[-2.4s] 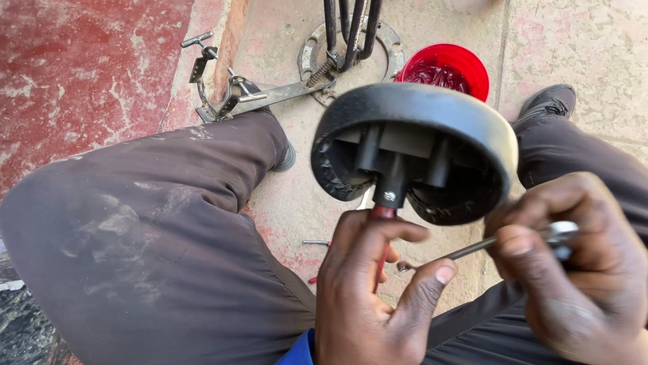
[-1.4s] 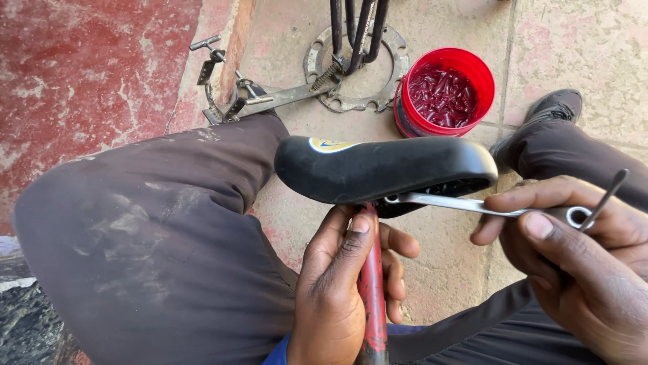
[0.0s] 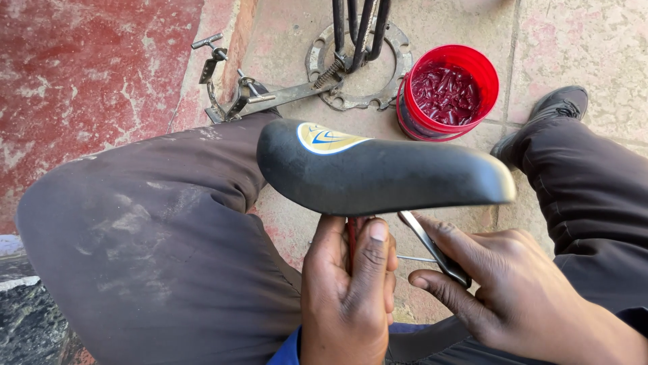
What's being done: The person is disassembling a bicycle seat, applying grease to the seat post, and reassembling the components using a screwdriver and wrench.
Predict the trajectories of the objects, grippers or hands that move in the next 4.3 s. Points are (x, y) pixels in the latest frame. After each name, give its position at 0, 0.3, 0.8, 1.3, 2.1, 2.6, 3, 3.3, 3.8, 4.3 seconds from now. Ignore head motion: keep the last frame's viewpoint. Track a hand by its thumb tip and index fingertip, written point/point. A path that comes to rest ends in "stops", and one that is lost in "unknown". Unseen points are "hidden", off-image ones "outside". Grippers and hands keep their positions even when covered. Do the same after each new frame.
black bicycle saddle with red seat post: (375, 180) (372, 183) (359, 181) (356, 175) (343, 171) (324, 153) (301, 160) (333, 146) (399, 131) (495, 71)
silver ring wrench: (425, 241) (421, 246) (407, 248) (408, 240) (402, 235) (377, 222) (385, 215) (374, 219) (361, 224) (361, 224)
small black-handled screwdriver: (435, 263) (419, 269) (416, 271) (412, 264) hidden hidden (384, 276) (400, 277) (412, 228) (412, 228)
left hand: (378, 230)/(383, 203) (383, 231)/(389, 217) (373, 230)/(373, 212) (338, 216)/(363, 213) (358, 218)/(359, 187) (341, 208)/(340, 182) (315, 206)/(316, 186) (342, 200)/(350, 173) (402, 179)/(409, 153) (416, 96)/(425, 95)
right hand: (422, 287)/(415, 223) (414, 312)/(425, 281) (409, 297)/(411, 280) (413, 280)/(438, 282) (414, 284)/(429, 275) (384, 276)/(404, 281) (388, 257)/(408, 272) (401, 273)/(416, 279) (503, 137)/(474, 122) (499, 131)/(519, 48)

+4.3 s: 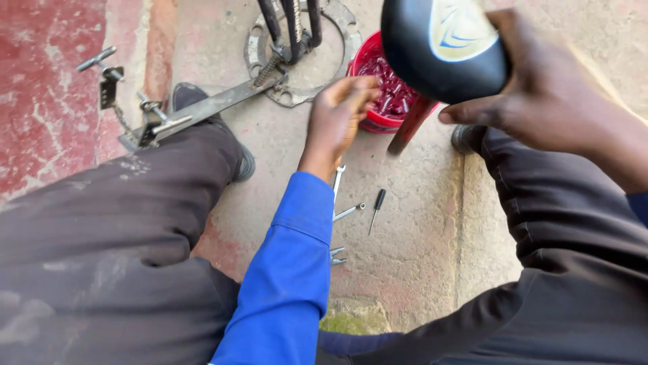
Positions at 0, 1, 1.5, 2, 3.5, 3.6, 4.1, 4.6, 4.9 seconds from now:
black bicycle saddle with red seat post: (446, 56) (445, 80) (445, 66) (404, 68) (478, 44) (484, 50) (498, 53) (525, 48) (523, 46)
red tub of grease: (390, 89) (377, 85) (384, 86) (388, 97) (393, 70) (393, 70) (392, 63) (381, 47) (376, 38)
left hand: (364, 83)/(376, 79) (374, 136)/(367, 134) (379, 140)/(372, 139) (381, 145)/(375, 141) (381, 141)/(375, 140) (382, 140)/(374, 139) (381, 136)/(374, 136) (383, 130)/(375, 133) (383, 126)/(375, 129)
right hand: (453, 129)/(472, 24) (453, 151)/(460, 76) (447, 141)/(457, 68) (416, 132)/(426, 52) (487, 111)/(508, 41) (493, 119)/(513, 49) (500, 119)/(510, 71) (510, 91)/(528, 70) (507, 89)/(528, 64)

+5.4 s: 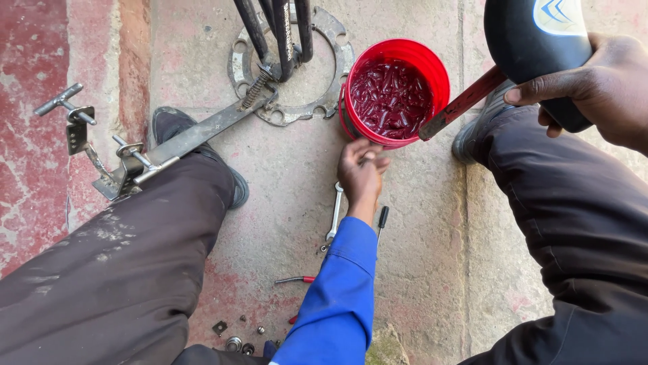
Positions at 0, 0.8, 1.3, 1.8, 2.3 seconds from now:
black bicycle saddle with red seat post: (537, 53) (434, 79) (424, 87) (141, 345) outside
left hand: (372, 161)/(365, 141) (441, 167)/(426, 140) (432, 144)/(441, 104) outside/(234, 323) outside
right hand: (518, 100)/(536, 63) (458, 162)/(472, 81) outside/(493, 128) outside/(418, 286) outside/(417, 295)

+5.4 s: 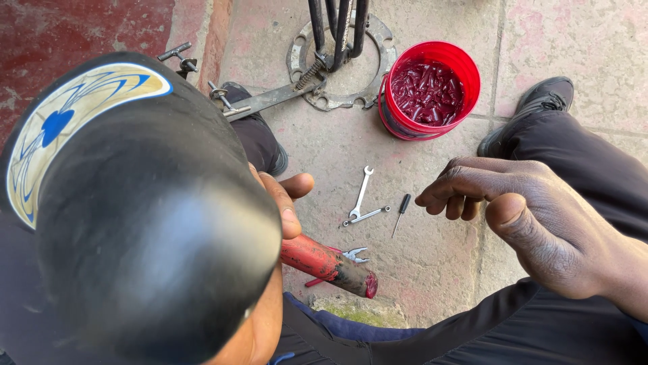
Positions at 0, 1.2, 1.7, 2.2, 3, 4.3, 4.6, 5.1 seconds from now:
black bicycle saddle with red seat post: hidden (258, 168) (262, 154) (257, 164) (230, 164) (108, 153) (112, 150) (122, 147)
right hand: (501, 193)/(429, 215) (502, 193)/(433, 215) (490, 197)/(432, 217) (486, 198)/(432, 217) (504, 196)/(431, 212) (602, 247)/(391, 215) (577, 268)/(389, 214) (453, 277)/(382, 224)

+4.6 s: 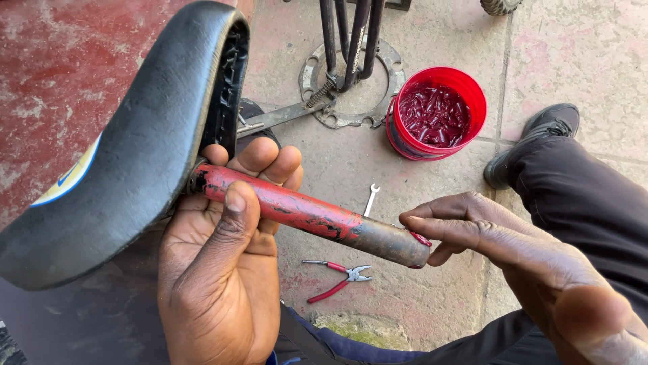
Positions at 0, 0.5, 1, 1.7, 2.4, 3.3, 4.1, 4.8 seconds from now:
black bicycle saddle with red seat post: (157, 157) (164, 154) (163, 157) (144, 176) (142, 198) (154, 172) (121, 166) (170, 179)
left hand: (239, 202)/(226, 153) (241, 188)/(231, 148) (238, 186)/(235, 148) (219, 205)/(203, 156) (266, 208)/(277, 165) (195, 166)/(245, 197) (202, 180)/(246, 196) (281, 206)/(294, 187)
right hand: (600, 285)/(406, 228) (474, 290)/(400, 238) (447, 293)/(421, 272) (515, 296)/(444, 185) (465, 294)/(453, 164) (446, 326)/(404, 274) (521, 181)/(500, 138) (453, 288)/(431, 260)

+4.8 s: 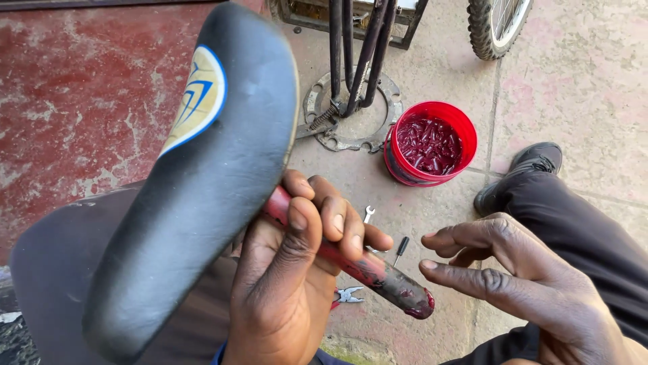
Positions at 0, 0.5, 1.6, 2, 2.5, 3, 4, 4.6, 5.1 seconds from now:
black bicycle saddle with red seat post: (208, 182) (205, 188) (203, 189) (192, 191) (209, 185) (233, 172) (211, 168) (189, 179) (175, 184)
left hand: (302, 212)/(311, 197) (295, 204)/(304, 198) (285, 197)/(294, 199) (268, 194)/(280, 201) (227, 192)/(260, 201) (235, 193)/(287, 207) (223, 204)/(318, 168) (213, 210)/(298, 204) (197, 219)/(281, 206)
right hand: (444, 300)/(424, 274) (432, 299)/(427, 263) (457, 334)/(404, 278) (426, 332)/(409, 316) (456, 309)/(425, 268) (475, 287)/(460, 257) (452, 303)/(462, 271) (456, 297)/(480, 263) (438, 327)/(462, 292)

